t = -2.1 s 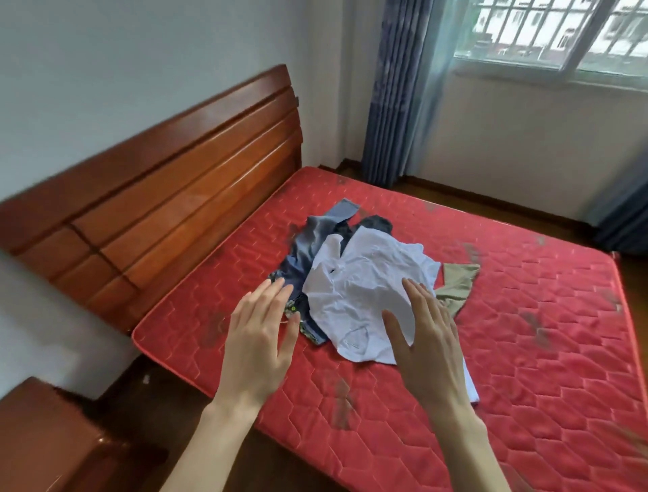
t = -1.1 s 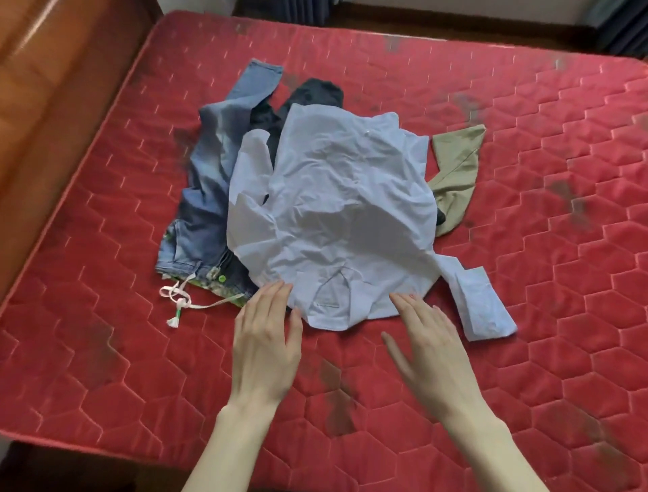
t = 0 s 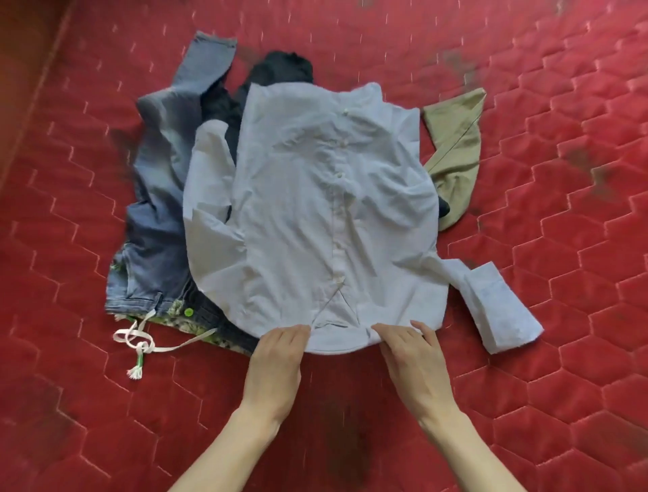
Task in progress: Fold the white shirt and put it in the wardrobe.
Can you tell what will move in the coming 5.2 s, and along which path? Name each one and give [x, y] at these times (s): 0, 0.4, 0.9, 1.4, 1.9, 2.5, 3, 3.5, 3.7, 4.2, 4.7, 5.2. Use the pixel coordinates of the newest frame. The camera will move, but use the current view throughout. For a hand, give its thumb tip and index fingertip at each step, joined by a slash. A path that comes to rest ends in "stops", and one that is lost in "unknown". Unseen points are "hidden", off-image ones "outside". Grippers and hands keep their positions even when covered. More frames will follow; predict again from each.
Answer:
white button-up shirt: [336, 213] [371, 211] hidden hidden hidden hidden hidden hidden hidden hidden hidden hidden
left hand: [288, 362]/[304, 336] [299, 412]/[333, 368] unknown
right hand: [387, 340]/[377, 332] [564, 433]/[540, 401] unknown

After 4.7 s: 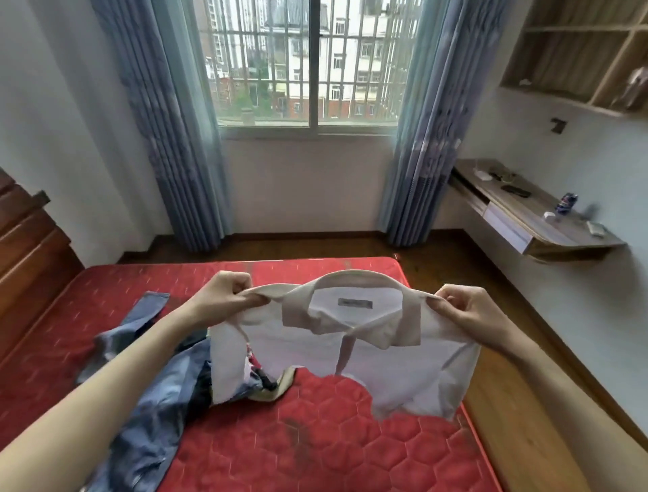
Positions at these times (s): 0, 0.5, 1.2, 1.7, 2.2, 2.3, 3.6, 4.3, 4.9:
white button-up shirt: [344, 350] [349, 406] [332, 448] [323, 425] [324, 430] [324, 430] [343, 422] [334, 424] [344, 419]
left hand: [270, 298]/[245, 304] [254, 315]/[246, 335] [279, 371]/[276, 375] [278, 357]/[271, 362] [297, 381]/[295, 367] [304, 390]/[302, 377] [380, 411]/[380, 393] [392, 396]/[387, 393] [398, 393]/[400, 391]
right hand: [427, 298]/[429, 312] [451, 303]/[453, 314] [379, 368]/[382, 372] [357, 351]/[364, 353] [383, 369]/[389, 367] [394, 383]/[401, 383] [463, 404]/[450, 397] [445, 435]/[449, 432] [483, 427]/[484, 430]

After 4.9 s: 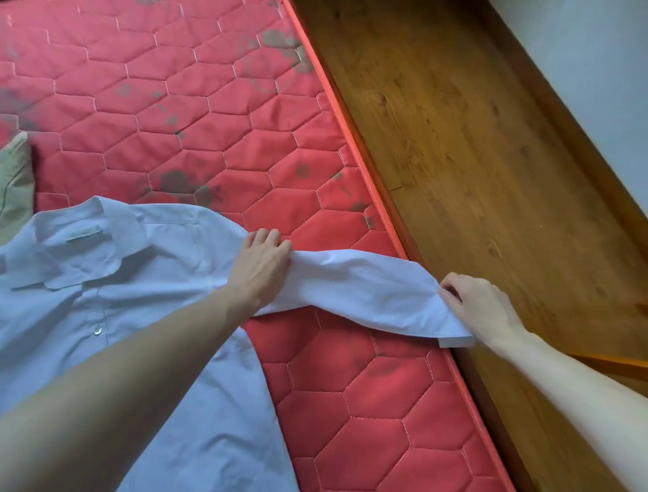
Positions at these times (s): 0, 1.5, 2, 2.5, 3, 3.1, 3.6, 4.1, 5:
white button-up shirt: [122, 375] [140, 343] [108, 387] [123, 410] [165, 386] [128, 397] [137, 382] [139, 381] [187, 365]
left hand: [274, 265]/[277, 261] [337, 275]/[328, 238] [201, 224]/[259, 242] [12, 355]/[24, 340] outside outside outside outside outside
right hand: [442, 289]/[443, 293] [434, 206]/[436, 209] [257, 259]/[264, 248] [120, 355]/[100, 294] [150, 327]/[147, 292] [165, 284]/[169, 261] [202, 243]/[210, 235] [213, 228]/[215, 213] outside

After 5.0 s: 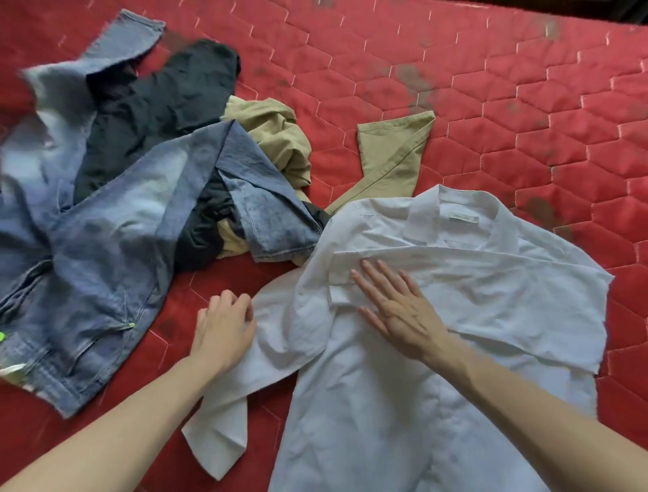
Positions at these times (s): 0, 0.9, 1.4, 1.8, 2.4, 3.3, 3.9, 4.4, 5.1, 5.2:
white button-up shirt: [440, 365] [450, 353] [446, 353] [447, 364] [430, 383] [407, 375] stops
left hand: [253, 318]/[248, 313] [144, 362]/[140, 365] [124, 315]/[82, 328] [180, 297]/[202, 278] [360, 303]/[399, 297] [398, 291]/[382, 282] [375, 272]/[364, 254] [356, 257]/[348, 252] [385, 291]/[383, 261] [371, 292]/[374, 257]
right hand: [363, 305]/[358, 271] [332, 289]/[359, 245] [304, 304]/[327, 247] [221, 364]/[221, 280] [406, 325]/[399, 303] [402, 339]/[427, 290] [534, 301]/[523, 305] [558, 296]/[557, 320] [511, 308]/[520, 279] [512, 309]/[531, 282]

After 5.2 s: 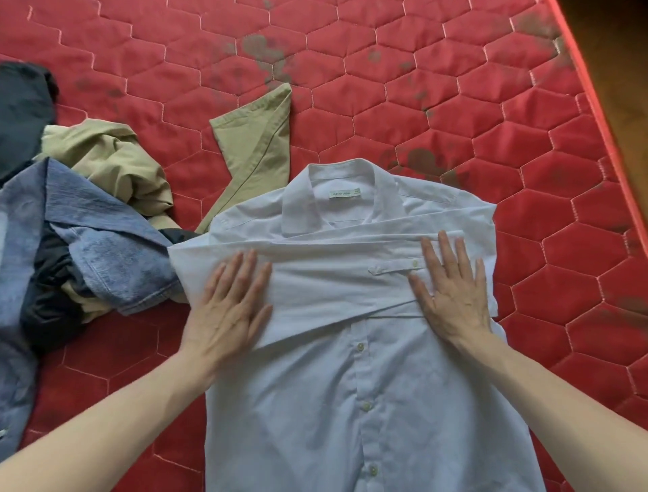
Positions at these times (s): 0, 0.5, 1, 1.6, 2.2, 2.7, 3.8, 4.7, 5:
white button-up shirt: [360, 347] [360, 347] [360, 347] [361, 362] [363, 387] [354, 325] [359, 325] [367, 380] [378, 464]
left hand: [265, 306]/[262, 265] [255, 370]/[256, 328] outside outside outside [209, 418]/[203, 435] [301, 460]/[298, 399] outside/[256, 486] outside
right hand: [414, 275]/[428, 240] [440, 340]/[450, 303] outside/[513, 456] outside outside [526, 378]/[525, 377] [455, 403]/[447, 358] outside/[527, 447] outside

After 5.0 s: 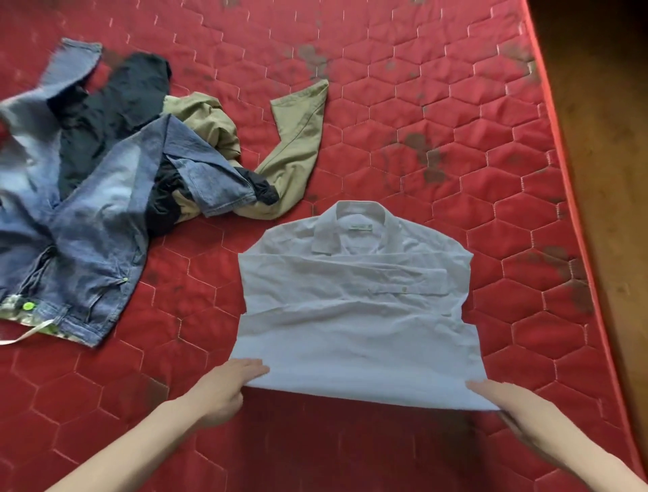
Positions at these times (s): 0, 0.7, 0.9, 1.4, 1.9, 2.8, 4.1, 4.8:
white button-up shirt: [356, 312] [354, 261] [351, 255] [352, 261] [352, 261] [353, 261] [288, 251] [293, 259]
left hand: [230, 384]/[270, 357] [243, 227]/[245, 234] [252, 212]/[251, 222] [308, 273]/[310, 249] [289, 262]/[279, 237] [374, 307]/[375, 282] [267, 252]/[272, 258] [237, 247]/[231, 241]
right hand: [511, 437]/[462, 372] [475, 239]/[478, 259] [461, 217]/[464, 235] [405, 265]/[412, 243] [417, 263]/[427, 242] [441, 273]/[443, 271] [284, 272]/[286, 257] [306, 271]/[321, 247]

